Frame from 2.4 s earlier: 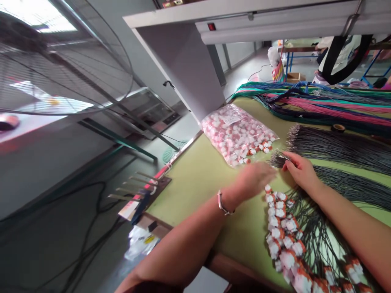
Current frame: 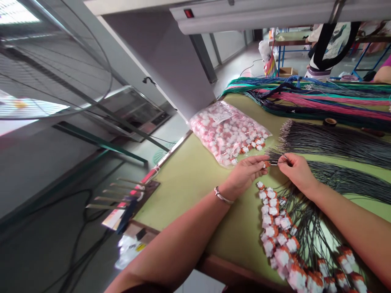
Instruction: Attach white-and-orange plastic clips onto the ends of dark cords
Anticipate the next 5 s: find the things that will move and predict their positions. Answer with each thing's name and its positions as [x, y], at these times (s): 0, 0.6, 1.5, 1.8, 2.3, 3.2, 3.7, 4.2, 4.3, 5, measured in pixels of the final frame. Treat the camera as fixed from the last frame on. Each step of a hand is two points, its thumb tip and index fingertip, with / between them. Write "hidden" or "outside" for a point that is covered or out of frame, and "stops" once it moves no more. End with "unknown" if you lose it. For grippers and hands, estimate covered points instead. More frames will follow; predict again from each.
white-and-orange clip: [265, 165] [267, 167] [269, 166] [271, 169] [270, 167] [268, 178] [269, 183] [269, 183] [269, 183] hidden
white-and-orange clip: hidden hidden hidden hidden hidden hidden hidden hidden [248, 153] [264, 168]
left hand: [266, 164]/[268, 159] [269, 168]/[269, 164] [271, 168]/[272, 167] [274, 171]/[277, 170] [274, 169]/[271, 167] [271, 180]/[273, 179] [247, 153]/[251, 151] [246, 153]/[249, 151] [251, 154]/[252, 153] [269, 163]/[267, 166]
right hand: [279, 165]/[281, 168] [279, 166]/[281, 168] [278, 166]/[281, 169] [278, 167]/[279, 170] [277, 167]/[279, 169] [276, 165]/[278, 168] [272, 166]/[272, 163] [274, 167]/[275, 170] stops

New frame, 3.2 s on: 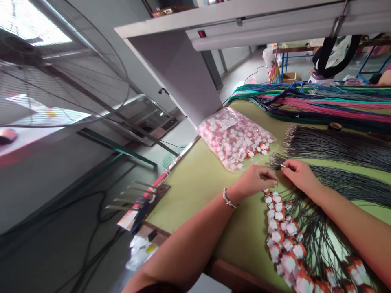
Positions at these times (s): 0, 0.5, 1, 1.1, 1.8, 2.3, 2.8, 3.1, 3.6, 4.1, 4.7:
white-and-orange clip: hidden hidden hidden [254, 158] [270, 173] [272, 171] [271, 175] [273, 174] [273, 172] [273, 174] [273, 177]
left hand: [277, 184]/[279, 184] [252, 158]/[256, 156] [251, 157]/[255, 156] [257, 159]/[257, 157] [274, 168]/[272, 171] [274, 167]/[273, 170] [278, 174]/[274, 173] [278, 174]/[274, 173] [280, 172]/[275, 172] [281, 173]/[277, 173] [282, 174]/[278, 176]
right hand: [281, 170]/[283, 173] [277, 170]/[277, 168] [279, 172]/[280, 174] [279, 172]/[281, 174] [282, 173]/[280, 176] [283, 174]/[282, 177] [280, 175]/[281, 178] [280, 176]/[281, 179] stops

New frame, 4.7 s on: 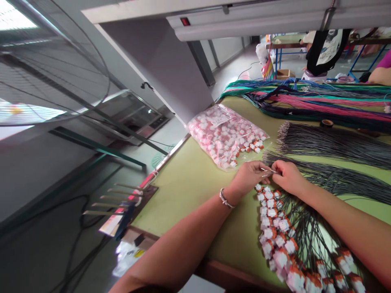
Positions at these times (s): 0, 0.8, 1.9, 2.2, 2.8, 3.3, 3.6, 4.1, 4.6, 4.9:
white-and-orange clip: [265, 175] [261, 184] stops
left hand: [274, 172]/[271, 173] [240, 155]/[242, 159] [269, 173]/[269, 172] [270, 171]/[267, 172] [268, 168]/[265, 172] [265, 169]/[268, 165] [265, 169]/[267, 165] [270, 173]/[270, 171] [271, 171]/[269, 168] [273, 172]/[270, 170]
right hand: [273, 176]/[273, 176] [273, 169]/[271, 167] [274, 169]/[275, 169] [271, 173]/[273, 174] [272, 171]/[273, 172] [275, 170]/[275, 173] [276, 169]/[275, 173] [275, 171]/[276, 177] [275, 170]/[276, 171] [275, 171]/[275, 173]

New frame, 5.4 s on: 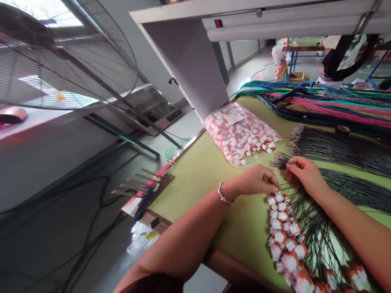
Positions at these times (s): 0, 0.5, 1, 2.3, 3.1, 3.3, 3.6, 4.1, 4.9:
white-and-orange clip: [277, 192] [274, 184] [274, 184] [274, 184] hidden hidden hidden hidden hidden
white-and-orange clip: hidden hidden [274, 165] [276, 167] [279, 167] [280, 167] [280, 168] [279, 168] [279, 177]
left hand: [278, 188]/[279, 188] [251, 154]/[253, 153] [275, 167]/[277, 162] [278, 170]/[277, 165] [281, 168]/[278, 165] [282, 168]/[279, 164] [281, 169]/[278, 164] [283, 170]/[280, 165] [285, 183]/[286, 181]

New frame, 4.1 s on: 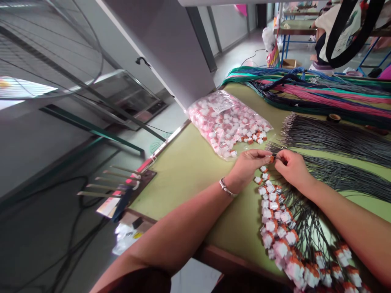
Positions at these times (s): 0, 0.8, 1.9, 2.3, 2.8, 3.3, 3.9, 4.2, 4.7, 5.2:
white-and-orange clip: [271, 159] [271, 167] [265, 174] [265, 174] [265, 174] hidden hidden hidden hidden hidden
white-and-orange clip: hidden hidden [264, 153] [266, 156] [267, 156] [269, 159] [270, 161] [270, 171] [261, 174] [261, 174]
left hand: [274, 161]/[272, 156] [277, 174]/[278, 171] [265, 154]/[265, 153] [270, 159]/[270, 155] [269, 157]/[269, 156] [273, 160]/[270, 161] [274, 161]/[269, 163] [275, 171]/[271, 174] [268, 162]/[266, 157] [265, 154]/[264, 153]
right hand: [276, 162]/[277, 164] [279, 154]/[281, 157] [276, 158]/[275, 162] [277, 159]/[277, 163] [277, 160]/[277, 164] [274, 162]/[273, 164] [274, 164]/[274, 165] [279, 157]/[279, 161] [275, 162]/[276, 161] [272, 161]/[272, 161]

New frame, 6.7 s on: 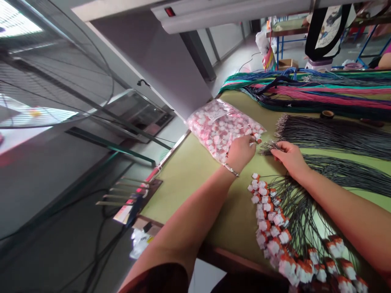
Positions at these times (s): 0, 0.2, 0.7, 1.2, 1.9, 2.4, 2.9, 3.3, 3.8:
white-and-orange clip: [252, 143] [254, 150] [258, 156] [260, 157] [260, 160] [263, 169] [262, 179] stops
white-and-orange clip: hidden hidden hidden hidden hidden hidden hidden [252, 155] [261, 157]
left hand: [254, 145]/[256, 143] [254, 150]/[256, 146] [259, 155]/[262, 153] [262, 153]/[259, 157] [264, 153]/[261, 158] [267, 169]/[265, 172] [254, 147]/[257, 149] [256, 154]/[260, 152] [264, 161]/[266, 157]
right hand: [271, 151]/[273, 155] [270, 153]/[273, 157] [271, 156]/[275, 160] [272, 160]/[273, 162] [270, 161]/[270, 162] [269, 155]/[271, 159] [266, 158]/[266, 156] [268, 157]/[268, 157] [268, 164]/[268, 169]

